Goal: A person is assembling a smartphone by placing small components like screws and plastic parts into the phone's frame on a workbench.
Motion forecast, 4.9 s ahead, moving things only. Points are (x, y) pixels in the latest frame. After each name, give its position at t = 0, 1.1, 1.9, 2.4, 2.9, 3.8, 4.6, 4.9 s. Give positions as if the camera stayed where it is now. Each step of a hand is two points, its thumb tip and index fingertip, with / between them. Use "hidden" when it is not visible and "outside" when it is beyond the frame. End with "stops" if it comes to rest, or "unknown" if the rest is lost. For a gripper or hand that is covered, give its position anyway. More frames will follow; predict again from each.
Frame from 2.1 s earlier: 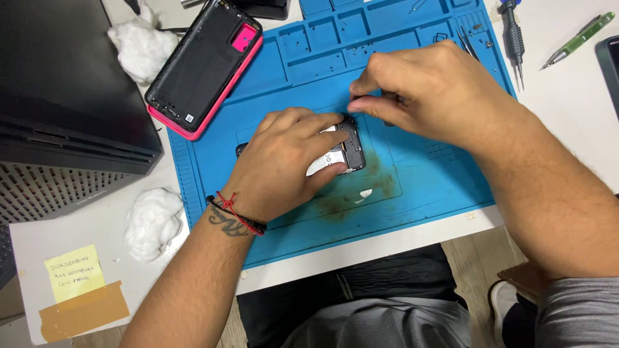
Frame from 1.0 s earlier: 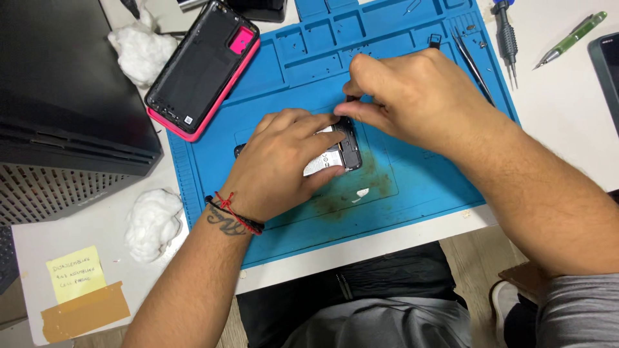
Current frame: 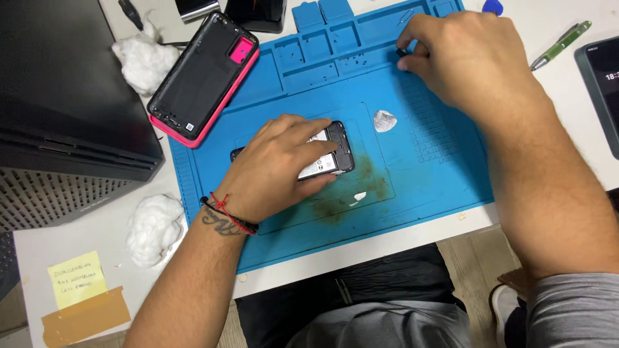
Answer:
opened black smartphone with white battery label: (300, 154) (297, 151) (292, 149) (275, 137) stops
small black precision screwdriver: (402, 52) hidden hidden hidden hidden (398, 89) (352, 74) (335, 104)
left hand: (331, 179)/(335, 149) (329, 175)/(332, 144) (331, 170)/(331, 144) (317, 146)/(313, 129) (319, 148)/(318, 130) (324, 150)/(327, 138) (320, 133)/(324, 117) (328, 129)/(328, 119)
right hand: (405, 59)/(407, 44) (378, 51)/(378, 54) (378, 65)/(379, 55) (340, 124)/(339, 123) (357, 121)/(344, 126) (408, 82)/(415, 71) (351, 86)/(343, 60) (333, 109)/(326, 94)

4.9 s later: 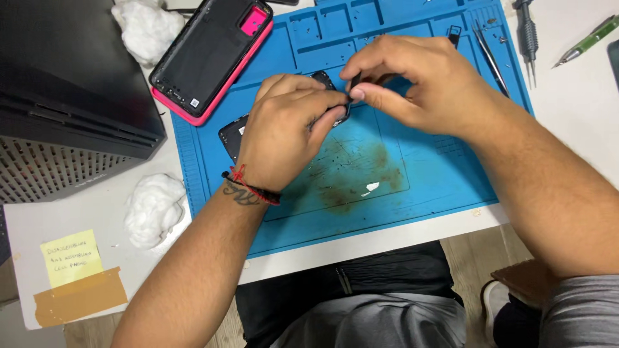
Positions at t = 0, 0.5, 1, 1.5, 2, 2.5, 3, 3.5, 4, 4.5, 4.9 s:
left hand: (343, 113)/(344, 102) (348, 110)/(343, 107) (345, 110)/(342, 107) (346, 110)/(343, 105) (347, 113)/(344, 107) (346, 112)/(343, 107) (355, 116)/(344, 105) (348, 114)/(346, 110) (352, 110)/(344, 111) (348, 109)/(358, 95) (348, 111)/(360, 99)
right hand: (352, 91)/(346, 74) (350, 95)/(345, 76) (349, 96)/(343, 79) (349, 97)/(345, 85) (355, 96)/(346, 91) (354, 105)/(350, 89) (353, 102)/(353, 86) (348, 108)/(345, 96) (338, 113)/(360, 97) (337, 112)/(361, 94) (334, 113)/(366, 93)

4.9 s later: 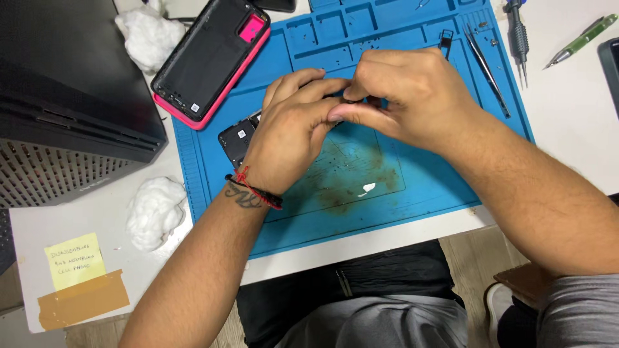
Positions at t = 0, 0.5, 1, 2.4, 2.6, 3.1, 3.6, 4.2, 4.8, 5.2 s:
opened black smartphone with white battery label: (284, 122) (283, 122) (283, 119) (284, 135) (283, 128) (282, 126) stops
small black precision screwdriver: (349, 100) (348, 101) (382, 60) hidden hidden hidden (365, 67) stops
left hand: (344, 114)/(355, 102) (342, 115)/(349, 102) (333, 122)/(338, 117) (313, 109)/(318, 85) (312, 101)/(319, 77) (319, 142)/(329, 108) (325, 130)/(325, 116) stops
right hand: (330, 115)/(360, 95) (331, 115)/(360, 100) (392, 53)/(393, 43) (382, 59)/(386, 55) (380, 53)/(386, 49) (369, 66)/(372, 60) (340, 114)/(342, 108) (349, 107)/(346, 114) (337, 108)/(346, 113) (340, 114)/(340, 111)

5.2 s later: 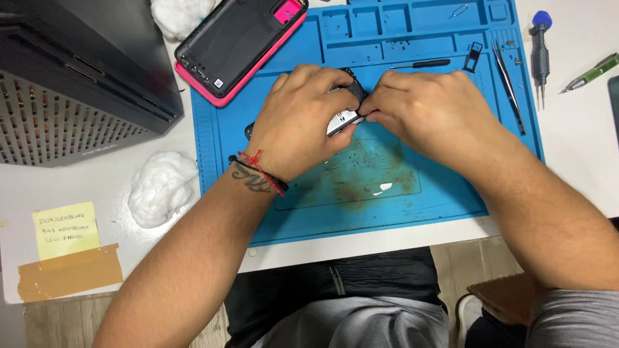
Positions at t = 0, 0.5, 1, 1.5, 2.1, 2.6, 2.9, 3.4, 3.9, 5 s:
left hand: (352, 127)/(353, 110) (352, 128)/(354, 112) (353, 128)/(357, 111) (354, 127)/(359, 110) (355, 125)/(357, 98) (371, 99)/(368, 91) (368, 94)/(371, 89) (365, 97)/(365, 104) (371, 99)/(371, 107) (351, 106)/(350, 107)
right hand: (369, 111)/(369, 108) (374, 111)/(370, 118) (393, 101)/(387, 93) (392, 101)/(385, 90) (380, 107)/(385, 100) (378, 92)/(375, 83) (381, 77)/(380, 81) (370, 96)/(381, 87) (381, 91)/(390, 95) (393, 107)/(390, 120)

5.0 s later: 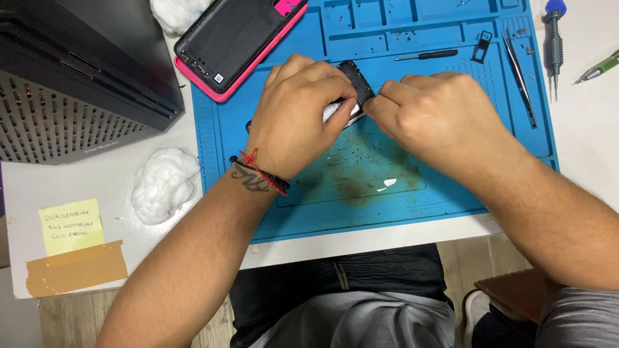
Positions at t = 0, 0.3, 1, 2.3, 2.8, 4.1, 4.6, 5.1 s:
small black precision screwdriver: (428, 55) (428, 55) (429, 55) (386, 88) (386, 86) (384, 92) hidden hidden
left hand: (353, 100)/(352, 101) (352, 102)/(352, 103) (346, 108)/(364, 106) (375, 109)/(372, 98) (375, 107)/(374, 97) (382, 106)/(371, 105) (375, 108)/(369, 109) (383, 107)/(377, 105)
right hand: (397, 101)/(394, 115) (374, 104)/(384, 111) (453, 75)/(453, 63) (380, 98)/(382, 76) (381, 95)/(389, 72) (368, 104)/(397, 92) (377, 100)/(374, 93) (369, 113)/(386, 96)

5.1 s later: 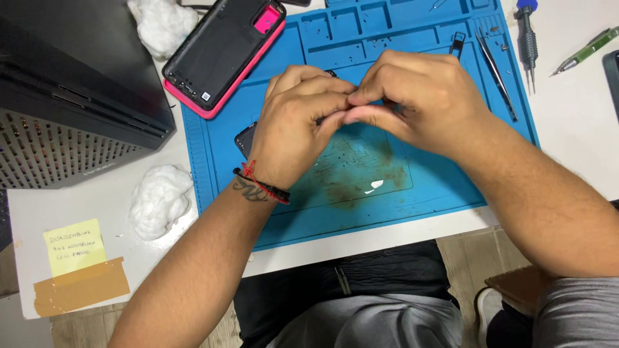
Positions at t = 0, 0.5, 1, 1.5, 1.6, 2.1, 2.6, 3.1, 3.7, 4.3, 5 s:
opened black smartphone with white battery label: (299, 115) (298, 115) (298, 115) (301, 118) (299, 118) (305, 122) (311, 128) (312, 128) (310, 122) stops
left hand: (360, 112)/(355, 110) (356, 112)/(351, 112) (360, 110)/(352, 113) (348, 134)/(324, 75) (343, 131)/(323, 76) (342, 142)/(342, 98) (348, 155)/(351, 104) (349, 156)/(352, 106) (345, 148)/(340, 102) stops
right hand: (344, 118)/(359, 101) (350, 109)/(354, 97) (346, 112)/(365, 99) (426, 48)/(428, 41) (428, 64)/(423, 54) (387, 43)/(386, 38) (385, 40)/(383, 38) (386, 38)/(386, 38) (369, 97)/(369, 90) (381, 106)/(358, 110) (386, 109)/(361, 112)

